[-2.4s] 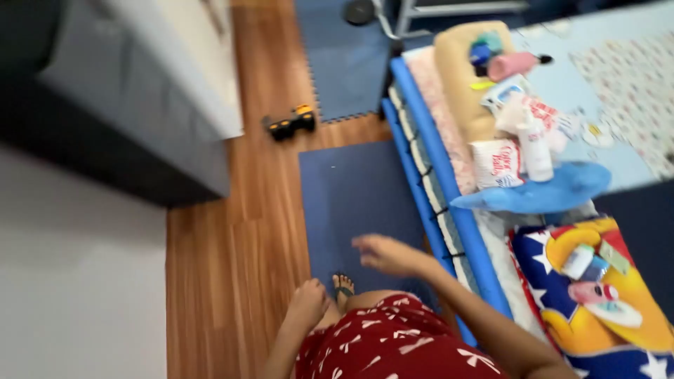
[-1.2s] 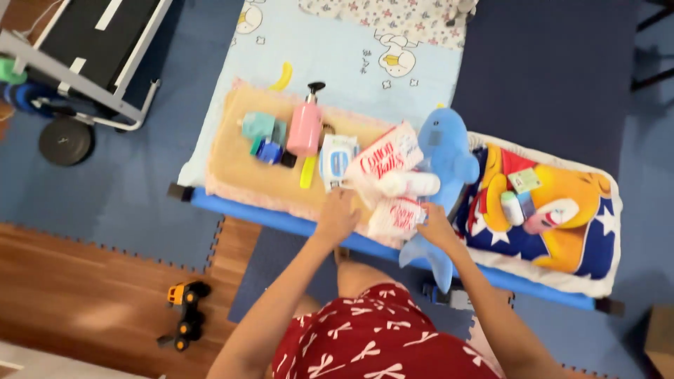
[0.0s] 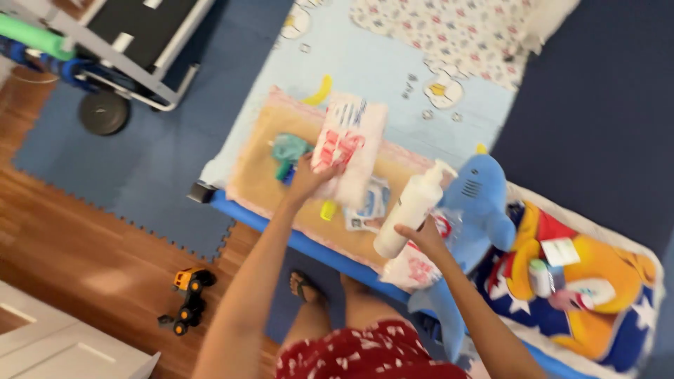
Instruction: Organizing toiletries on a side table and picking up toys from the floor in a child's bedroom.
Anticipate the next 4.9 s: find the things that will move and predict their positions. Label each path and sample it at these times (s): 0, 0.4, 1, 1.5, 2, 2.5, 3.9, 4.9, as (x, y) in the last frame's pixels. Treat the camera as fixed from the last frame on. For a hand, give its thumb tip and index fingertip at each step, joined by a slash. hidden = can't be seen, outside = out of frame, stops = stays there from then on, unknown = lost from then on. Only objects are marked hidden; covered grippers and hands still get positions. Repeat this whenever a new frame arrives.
red-striped cotton balls bag: (348, 145) (378, 118) (320, 159) outside outside outside outside outside
white pump bottle: (411, 213) (412, 190) (392, 209) (222, 305) outside outside outside outside
pink pump bottle: hidden (349, 174) (309, 171) outside outside outside outside outside
left hand: (339, 169)/(336, 160) (377, 128)/(364, 130) (328, 192)/(311, 166) outside outside outside outside outside
right hand: (396, 230)/(403, 207) (403, 198)/(410, 185) (386, 225)/(389, 202) (244, 309)/(239, 282) outside outside outside outside

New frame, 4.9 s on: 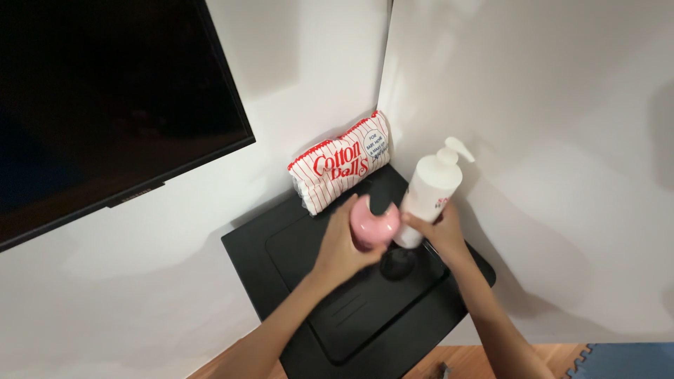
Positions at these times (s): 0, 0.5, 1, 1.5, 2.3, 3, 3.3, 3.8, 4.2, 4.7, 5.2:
red-striped cotton balls bag: (340, 162) (340, 162) (340, 162) (566, 376) (327, 176) stops
white pump bottle: (430, 196) (476, 266) (524, 349) outside (357, 184) stops
pink pump bottle: (374, 223) (444, 219) (389, 179) stops
left hand: (384, 249)/(352, 194) (456, 252)/(431, 198) (512, 320)/(523, 295) outside/(538, 328) outside outside outside outside outside outside outside
right hand: (405, 217)/(414, 197) (447, 287)/(468, 265) (496, 368)/(555, 358) outside outside outside outside outside unknown

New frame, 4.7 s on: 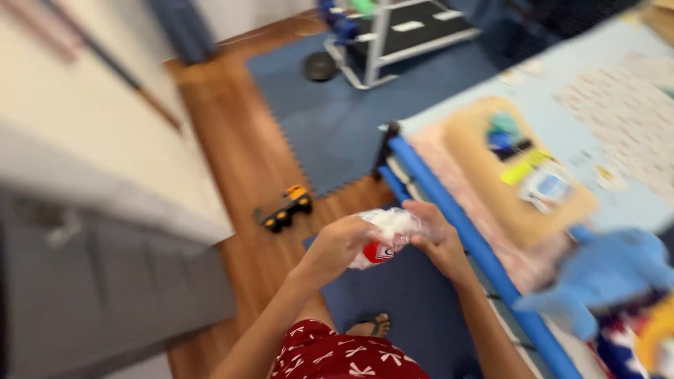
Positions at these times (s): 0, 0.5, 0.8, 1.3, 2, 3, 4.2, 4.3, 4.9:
cotton balls bag with clear top and red logo: (381, 237) (115, 283) (33, 283) (27, 278) outside outside outside outside outside
left hand: (369, 241)/(378, 232) (138, 261)/(144, 251) (26, 284)/(40, 271) outside outside outside outside outside outside
right hand: (415, 228)/(408, 215) (189, 263)/(197, 216) (140, 262)/(143, 229) (32, 220)/(44, 233) outside outside outside outside outside

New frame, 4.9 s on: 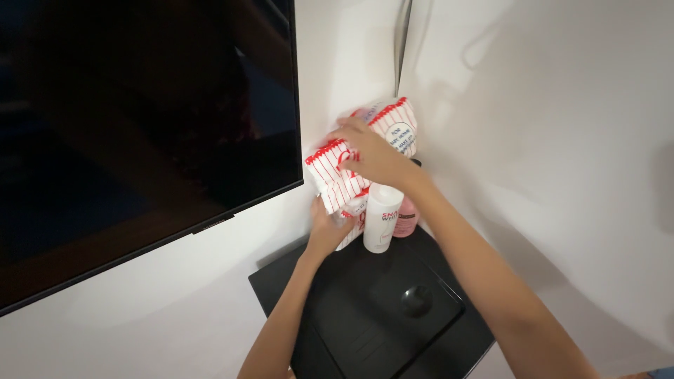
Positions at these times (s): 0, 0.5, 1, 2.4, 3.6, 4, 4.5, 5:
left hand: (354, 219)/(336, 189) (340, 170)/(293, 146) (347, 184)/(304, 158) outside unknown
right hand: (344, 165)/(330, 139) (385, 142)/(375, 125) (404, 151)/(403, 127) outside unknown

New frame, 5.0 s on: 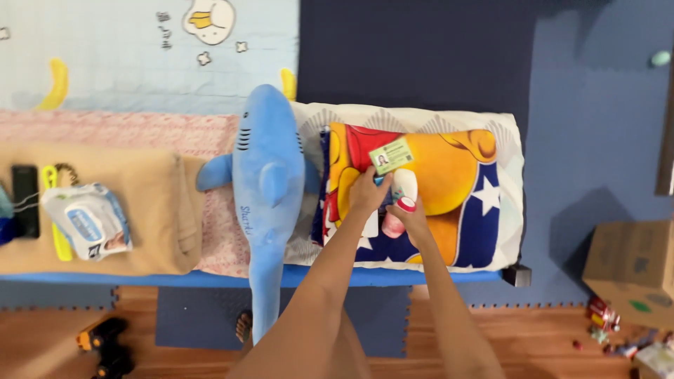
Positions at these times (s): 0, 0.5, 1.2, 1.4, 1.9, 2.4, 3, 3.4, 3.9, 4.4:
small white bottle with green cap: (370, 221) (373, 195) outside outside outside outside outside outside outside outside
small blue box: (381, 183) (397, 169) (263, 324) outside outside outside outside outside outside outside
pale green ID card: (391, 156) (396, 144) (188, 369) outside outside outside outside hidden hidden hidden
small pink bottle with red cap: (397, 218) (404, 232) (358, 254) (254, 293) outside outside outside outside outside outside
white oval lotion bottle: (404, 186) (415, 206) (344, 227) (217, 274) outside outside outside outside outside outside
left hand: (391, 175)/(379, 169) (404, 152)/(370, 129) (260, 318)/(247, 302) outside outside outside outside outside outside outside
right hand: (387, 208)/(398, 188) (407, 218)/(410, 210) (350, 240)/(351, 224) (234, 292)/(235, 271) outside outside outside outside outside outside

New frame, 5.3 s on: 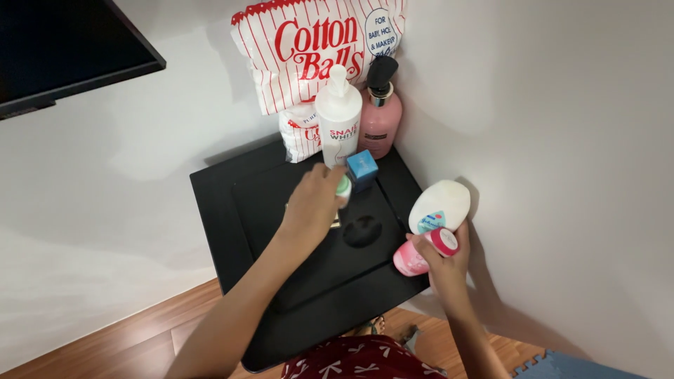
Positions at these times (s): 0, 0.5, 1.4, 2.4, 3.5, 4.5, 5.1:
small pink bottle with red cap: (424, 253) (410, 244) (382, 219) (372, 194) hidden hidden hidden
white oval lotion bottle: (439, 207) (420, 200) (419, 188) (393, 163) hidden hidden hidden
left hand: (345, 202)/(345, 172) (355, 200)/(331, 171) (388, 240)/(374, 213) (377, 227)/(360, 214) outside outside outside
right hand: (419, 237)/(439, 210) (401, 232)/(422, 201) (421, 201)/(428, 182) (390, 181)/(408, 154) outside outside outside

